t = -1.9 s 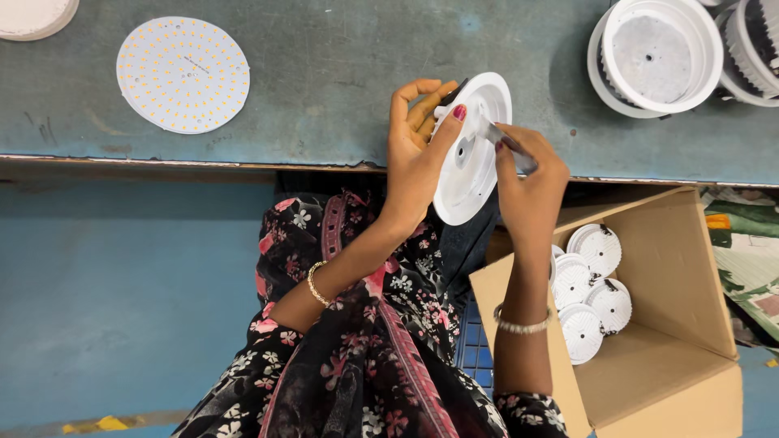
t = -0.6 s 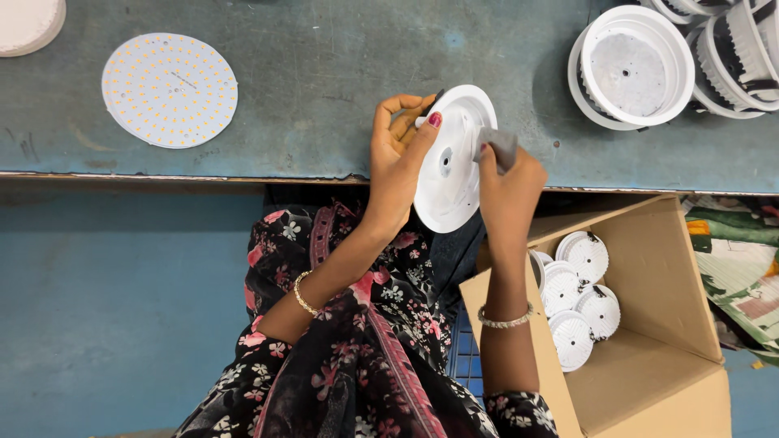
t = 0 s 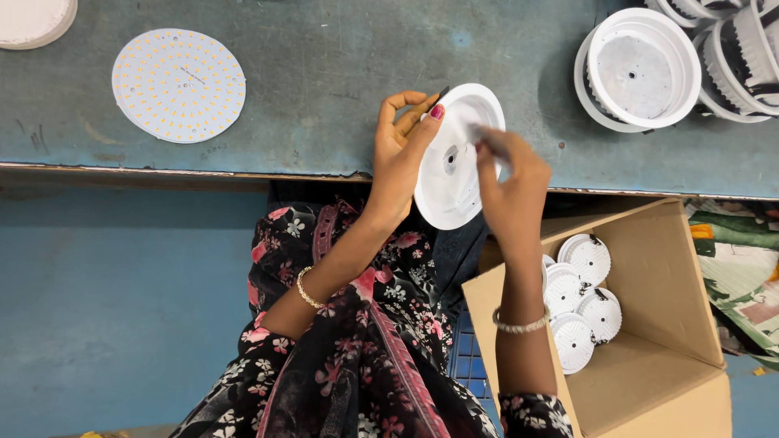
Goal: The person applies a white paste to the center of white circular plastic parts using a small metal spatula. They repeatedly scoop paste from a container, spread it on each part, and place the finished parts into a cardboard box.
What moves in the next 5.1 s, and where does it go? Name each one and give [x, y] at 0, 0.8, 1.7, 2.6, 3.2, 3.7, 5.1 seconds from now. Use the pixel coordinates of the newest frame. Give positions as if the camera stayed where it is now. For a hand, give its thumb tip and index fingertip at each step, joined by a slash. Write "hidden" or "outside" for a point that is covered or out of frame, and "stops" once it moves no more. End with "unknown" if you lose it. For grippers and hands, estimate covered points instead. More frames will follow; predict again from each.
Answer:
white round plastic lamp housing: [459, 157] [457, 156] [456, 155] [455, 147] [452, 149] [446, 143] [427, 117]
small flat metal spatula: [489, 140] [499, 178] [485, 153] [459, 193] [494, 150] [509, 165] [512, 179]
left hand: [434, 115]/[424, 99] [426, 108]/[419, 96] [427, 108]/[420, 97] [427, 107]/[418, 96] [428, 108]/[420, 99] [410, 100]/[407, 94] [480, 259]/[483, 185]
right hand: [482, 146]/[480, 127] [496, 180]/[479, 162] [486, 160]/[473, 138] [452, 198]/[450, 177] [495, 159]/[487, 136] [508, 165]/[505, 144] [520, 181]/[527, 165]

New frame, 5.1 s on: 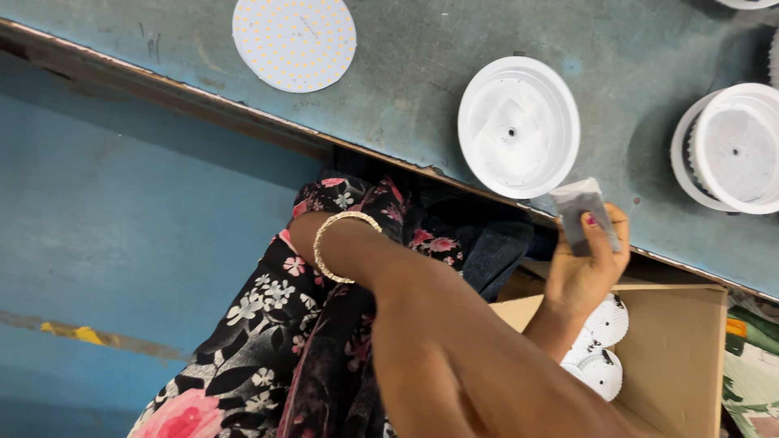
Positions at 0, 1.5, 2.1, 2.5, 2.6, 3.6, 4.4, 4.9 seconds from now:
small flat metal spatula: [584, 217] [589, 208] [518, 162] [473, 176] [470, 182] [573, 181] [564, 183] [561, 180]
round LED board with metal back: [295, 36] [382, 65] [484, 163] [476, 158] [475, 159] [471, 147] [422, 108] [471, 151]
left hand: [568, 272]/[591, 205] [343, 81]/[390, 38] [442, 139]/[502, 144] [434, 134]/[499, 140] [436, 133]/[502, 139] [416, 105]/[512, 113] [362, 81]/[463, 71] [430, 131]/[493, 118]
right hand: [593, 220]/[603, 207] [604, 216]/[612, 188] [524, 172]/[542, 138] [475, 194]/[482, 161] [473, 199]/[480, 168] [576, 185]/[584, 159] [599, 184]/[603, 176] [496, 218]/[523, 164]

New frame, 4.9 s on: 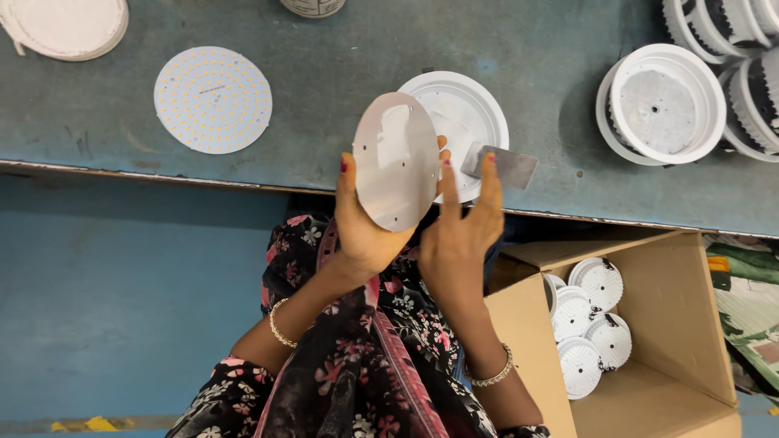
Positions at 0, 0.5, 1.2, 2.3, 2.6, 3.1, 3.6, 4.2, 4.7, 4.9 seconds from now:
round LED board with metal back: [396, 161] [375, 158] [371, 155] [365, 158] [366, 154] [337, 134] [337, 143] [134, 140] [18, 223] [10, 214]
stack of round LED boards: hidden hidden hidden hidden hidden hidden outside [433, 22] [208, 86] [222, 89]
left hand: [339, 156]/[409, 123] [339, 169]/[380, 123] [310, 155]/[385, 115] [311, 160]/[373, 115] [311, 153]/[365, 107] [263, 132]/[351, 88] [286, 135]/[361, 115] [37, 184]/[124, 78] outside outside
right hand: [441, 220]/[449, 163] [417, 246]/[403, 186] [410, 248]/[408, 182] [471, 212]/[465, 211] [554, 192]/[551, 205] outside outside [470, 7]/outside [229, 70]/[222, 53] [244, 75]/[240, 63]

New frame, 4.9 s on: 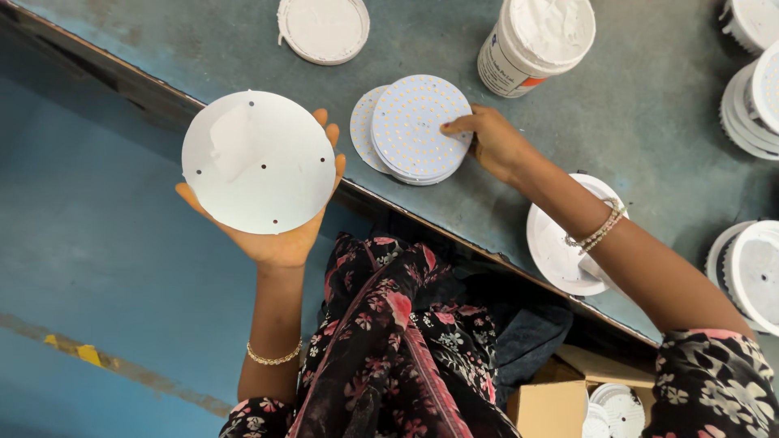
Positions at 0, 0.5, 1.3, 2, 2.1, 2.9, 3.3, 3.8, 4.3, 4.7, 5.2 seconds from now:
small flat metal spatula: [596, 270] [596, 270] [696, 330] [706, 358] [706, 361] [672, 347] [689, 356] [688, 384] [622, 389] [645, 353] [639, 366]
round LED board with metal back: [258, 162] [344, 179] [646, 274] [668, 346] [668, 348] [655, 341] [665, 345] [658, 346] [612, 317] [605, 313] [604, 299]
stack of round LED boards: [421, 128] [426, 153] stops
left hand: [176, 187]/[265, 111] [264, 194]/[362, 131] [632, 252]/[665, 251] [685, 356]/[674, 310] [686, 360]/[677, 314] [660, 358]/[666, 299] [663, 391]/[670, 306] [668, 370]/[664, 305] [601, 286]/[625, 302] [597, 281]/[617, 302] [590, 268]/[619, 284]
right hand: [445, 125]/[437, 112] [625, 226]/[660, 183] [706, 353]/[705, 341] [708, 358]/[717, 345] [706, 358]/[714, 347] [665, 343]/[661, 337] [672, 345]/[666, 337] [673, 372]/[685, 365] [618, 373]/[640, 362] [644, 345]/[660, 333] [632, 362]/[640, 348]

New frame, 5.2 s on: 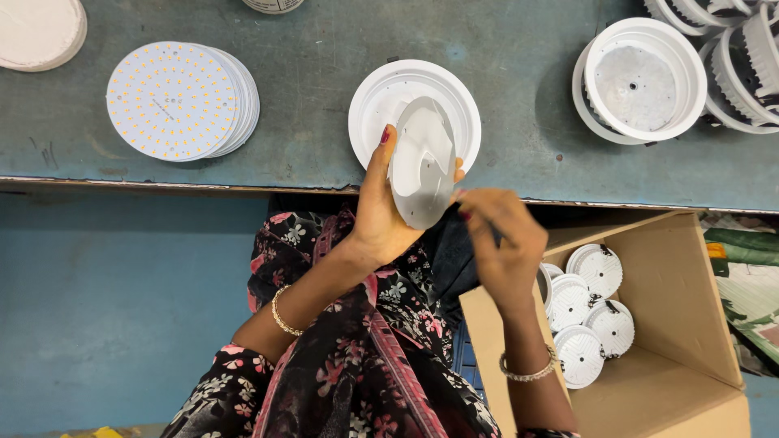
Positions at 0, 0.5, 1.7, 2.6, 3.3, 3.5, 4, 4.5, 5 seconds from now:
small flat metal spatula: [475, 213] [428, 225] [507, 190] [461, 184] [479, 201] [488, 197] [446, 181] [456, 200] [457, 188]
round LED board with metal back: [422, 162] [416, 152] [445, 168] [433, 158] [443, 156] [441, 154] [430, 151] stops
left hand: [380, 137]/[440, 138] [378, 148]/[416, 118] [417, 182]/[442, 125] [390, 147]/[449, 130] [434, 180]/[440, 102] [440, 181]/[438, 98] [404, 157]/[426, 108] [392, 141]/[445, 120] [371, 124]/[451, 112]
right hand: [468, 211]/[463, 194] [430, 235]/[426, 199] [493, 189]/[495, 171] [461, 183]/[454, 160] [461, 204]/[465, 198] [467, 200]/[470, 190] [450, 187]/[437, 159] [456, 197]/[445, 172] [462, 198]/[450, 164]

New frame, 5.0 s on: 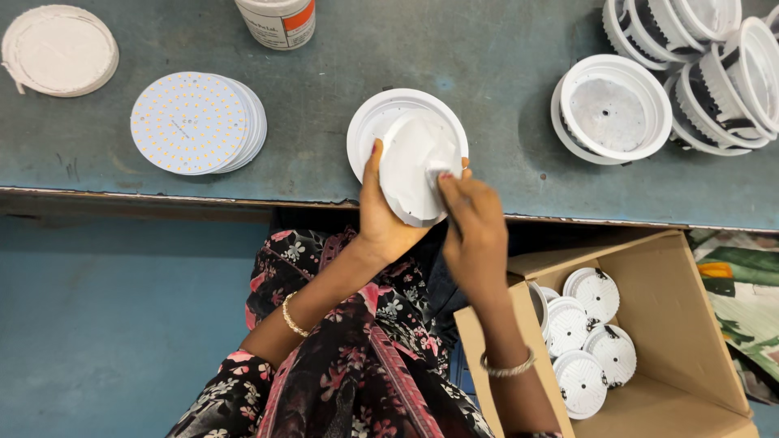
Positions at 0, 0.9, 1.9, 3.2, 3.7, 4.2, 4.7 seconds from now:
white round plastic lamp housing: [407, 146] [407, 146] [463, 45] hidden hidden hidden hidden
small flat metal spatula: [447, 198] [561, 161] [554, 163] [558, 167] [554, 164] [553, 164] outside
round LED board with metal back: [420, 168] [415, 142] [461, 48] hidden hidden hidden hidden
white round plastic lamp housing: [615, 107] [615, 107] [615, 107] [615, 107] [612, 101] [443, 114] [404, 128]
left hand: [371, 140]/[442, 132] [428, 194]/[440, 138] [425, 58]/[414, 34] [590, 32]/[558, 14] [573, 82]/[575, 79] [426, 68]/[449, 66] [404, 85]/[420, 85]
right hand: [452, 208]/[440, 177] [554, 164]/[554, 156] [550, 163]/[554, 155] [552, 168]/[553, 161] [549, 165]/[551, 158] [549, 166]/[550, 159] outside

